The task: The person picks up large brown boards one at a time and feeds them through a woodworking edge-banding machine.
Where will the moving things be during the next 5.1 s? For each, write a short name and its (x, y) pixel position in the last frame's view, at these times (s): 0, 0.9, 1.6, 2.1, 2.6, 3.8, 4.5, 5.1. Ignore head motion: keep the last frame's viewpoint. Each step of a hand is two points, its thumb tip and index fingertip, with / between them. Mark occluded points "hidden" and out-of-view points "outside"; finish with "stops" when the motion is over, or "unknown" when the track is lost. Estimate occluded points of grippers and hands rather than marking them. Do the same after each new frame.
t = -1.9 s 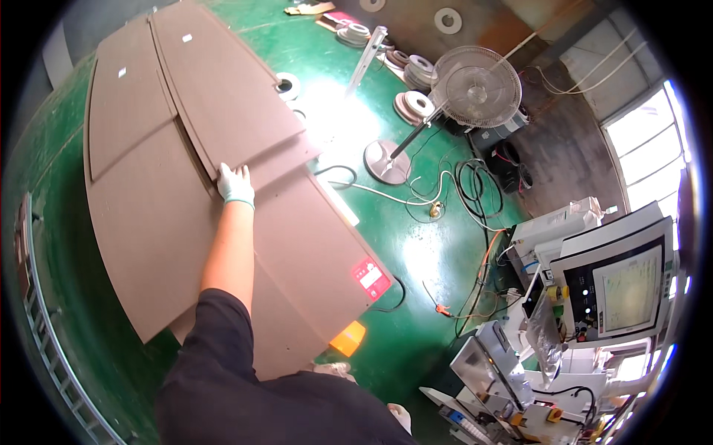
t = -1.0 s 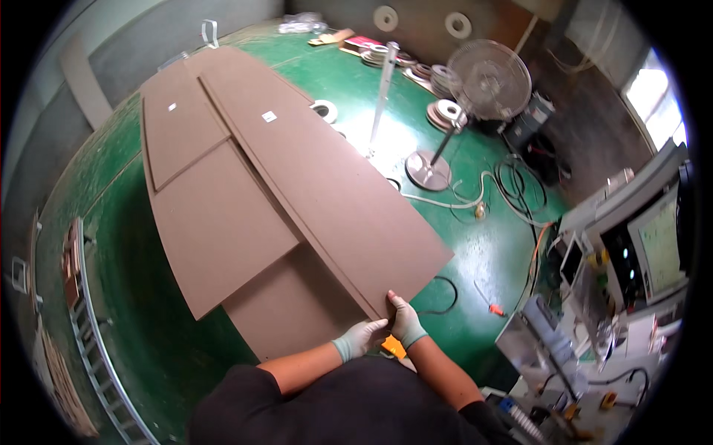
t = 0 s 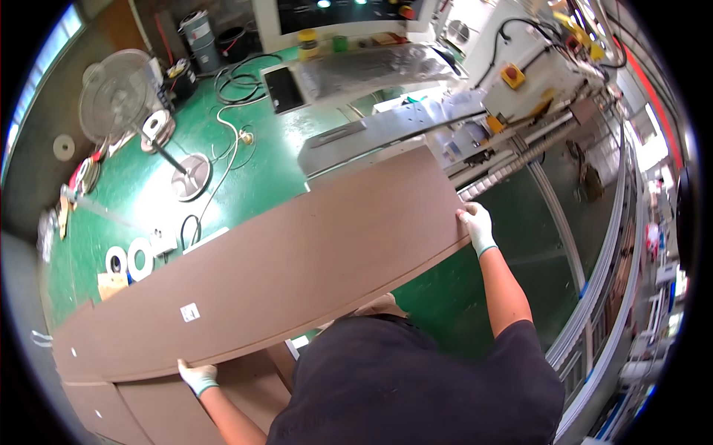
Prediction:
long narrow brown board: (273, 273) (412, 185) (513, 127) (457, 154) (453, 139) (530, 96) (544, 100) (524, 114)
left hand: (179, 358)/(186, 347) (218, 332)/(222, 323) (326, 282)/(333, 271) (356, 311)/(345, 298) (374, 288)/(350, 242) (354, 204)/(344, 181) (378, 193)/(358, 174) (377, 195)/(363, 173)
right hand: (456, 213)/(461, 206) (484, 181)/(487, 175) (517, 161)/(520, 157) (481, 190)/(488, 177) (502, 180)/(501, 173) (504, 176)/(504, 172) (486, 190)/(485, 185) (493, 187)/(492, 183)

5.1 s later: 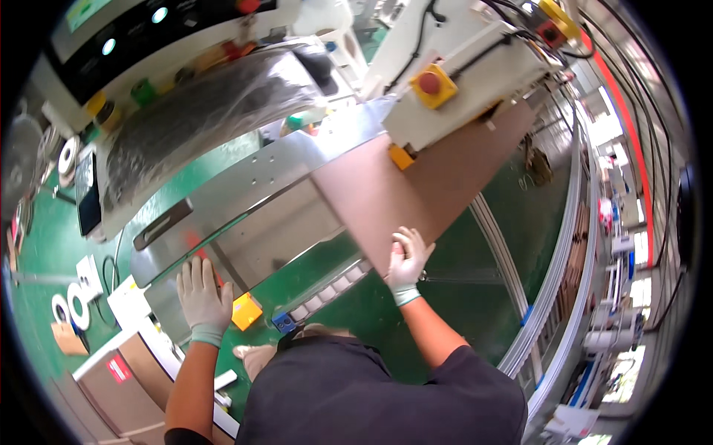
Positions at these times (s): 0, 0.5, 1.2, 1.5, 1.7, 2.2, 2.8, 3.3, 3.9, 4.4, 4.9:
long narrow brown board: (435, 184) (455, 211) hidden hidden hidden hidden hidden hidden hidden hidden hidden
right hand: (396, 245)/(394, 239) (387, 213)/(389, 201) (200, 298)/(210, 291) (165, 296)/(175, 288) (156, 283)/(168, 277) (166, 292)/(177, 285) (181, 271)/(190, 264) (160, 273)/(179, 268) (146, 359)/(156, 351) outside outside

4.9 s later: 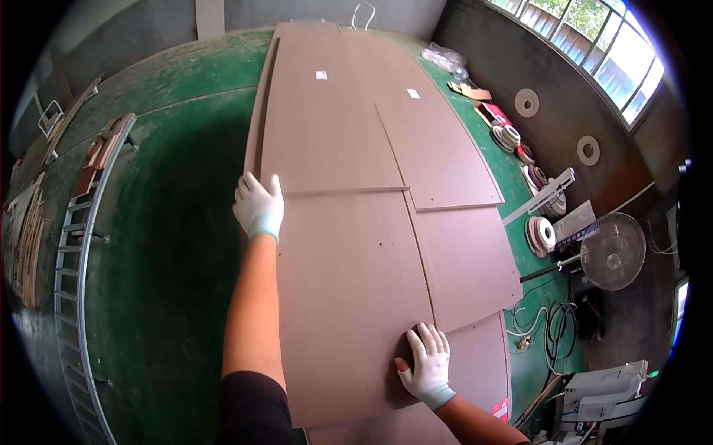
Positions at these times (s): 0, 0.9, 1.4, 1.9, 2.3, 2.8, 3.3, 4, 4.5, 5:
short brown board: (326, 111) (320, 113) (312, 162) (327, 306) (404, 401) outside outside outside outside hidden
left hand: (276, 179)/(249, 174) (238, 164)/(231, 179) (222, 266)/(225, 278) (252, 404)/(258, 407) outside outside outside outside outside outside
right hand: (402, 361)/(414, 334) (405, 359)/(414, 335) (412, 381)/(419, 368) outside outside outside outside outside unknown

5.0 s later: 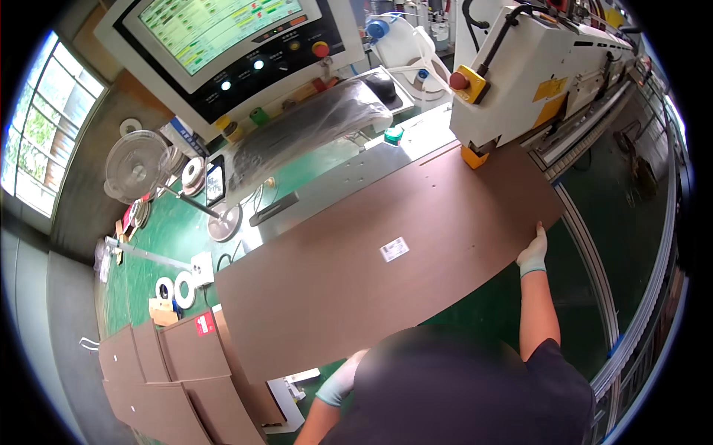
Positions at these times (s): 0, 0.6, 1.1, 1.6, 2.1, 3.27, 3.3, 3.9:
short brown board: (390, 254) (422, 234) (455, 215) (494, 201) (513, 179) hidden hidden hidden
long wide brown board: (156, 414) (156, 414) (156, 414) (156, 414) (156, 414) (170, 410) (170, 410) (192, 423)
left hand: (368, 350)/(378, 351) (302, 287)/(278, 271) (350, 250)/(328, 228) (339, 254)/(322, 234) (343, 248)/(326, 235) outside/(228, 441) (221, 443)/(227, 439) outside
right hand: (538, 221)/(526, 215) (471, 267)/(457, 266) (521, 237)/(503, 230) (501, 256)/(485, 252) (530, 223)/(517, 221) (373, 388)/(375, 393) (372, 387)/(374, 392) (291, 430)/(295, 430)

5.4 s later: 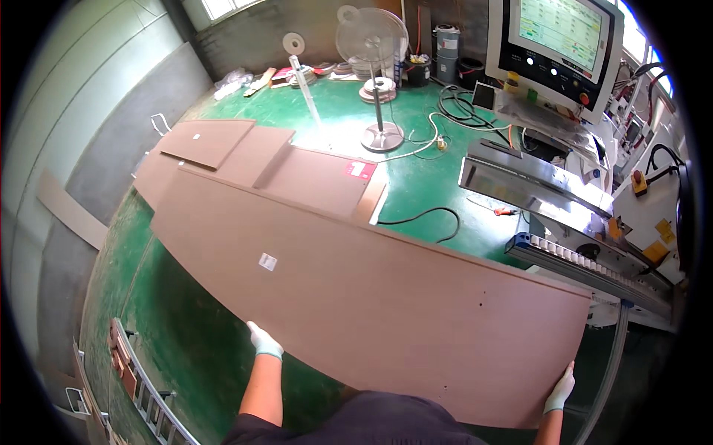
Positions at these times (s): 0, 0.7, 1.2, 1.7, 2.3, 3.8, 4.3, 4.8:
long wide brown board: (356, 295) (363, 237) (412, 216) (481, 180) (477, 167) (580, 171) (610, 186) (630, 179)
left hand: (250, 319)/(267, 311) (262, 297)/(279, 290) (286, 291)/(301, 286) (294, 290)/(309, 283) (312, 275)/(329, 267) (345, 252)/(339, 235) (385, 261)/(382, 247) (416, 251)/(422, 253)
right hand: (575, 364)/(562, 363) (585, 310)/(573, 310) (594, 299)/(583, 302) (594, 292)/(584, 300) (598, 310)/(595, 311) (585, 310)/(584, 317) (590, 323)/(589, 329) (610, 331)/(605, 338)

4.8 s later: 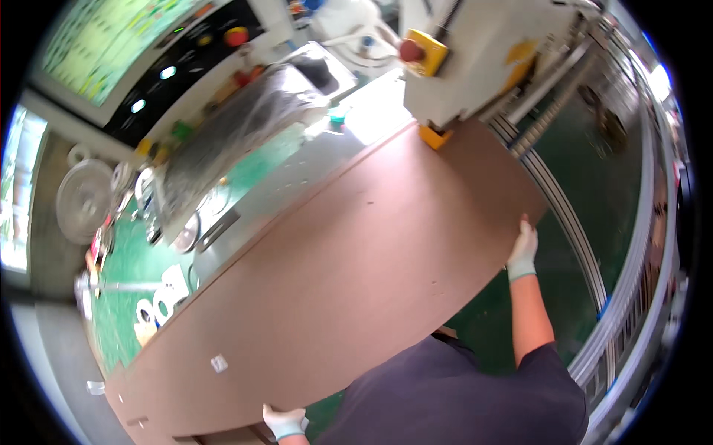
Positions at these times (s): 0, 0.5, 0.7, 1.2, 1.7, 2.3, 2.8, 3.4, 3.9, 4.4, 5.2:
long wide brown board: (329, 284) (303, 293) (294, 312) (335, 276) (401, 231) (458, 172) (432, 195) (423, 222) (456, 196) (486, 165) (540, 128)
left hand: (269, 395)/(275, 382) (353, 395)/(342, 392) (326, 398)/(301, 372) (362, 370)/(342, 335) (275, 313)/(243, 300) (262, 322)/(234, 305) (297, 301)/(265, 282) (299, 276)/(268, 259) (332, 252)/(313, 222) (374, 206)/(356, 181) (386, 194)/(362, 171)
right hand: (526, 217)/(525, 215) (543, 185)/(532, 184) (514, 228)/(498, 222) (523, 216)/(502, 207) (490, 243)/(474, 241) (461, 254)/(451, 255) (520, 217)/(504, 205) (500, 241)/(475, 236) (493, 243)/(468, 240) (519, 223)/(498, 217) (541, 199)/(529, 191)

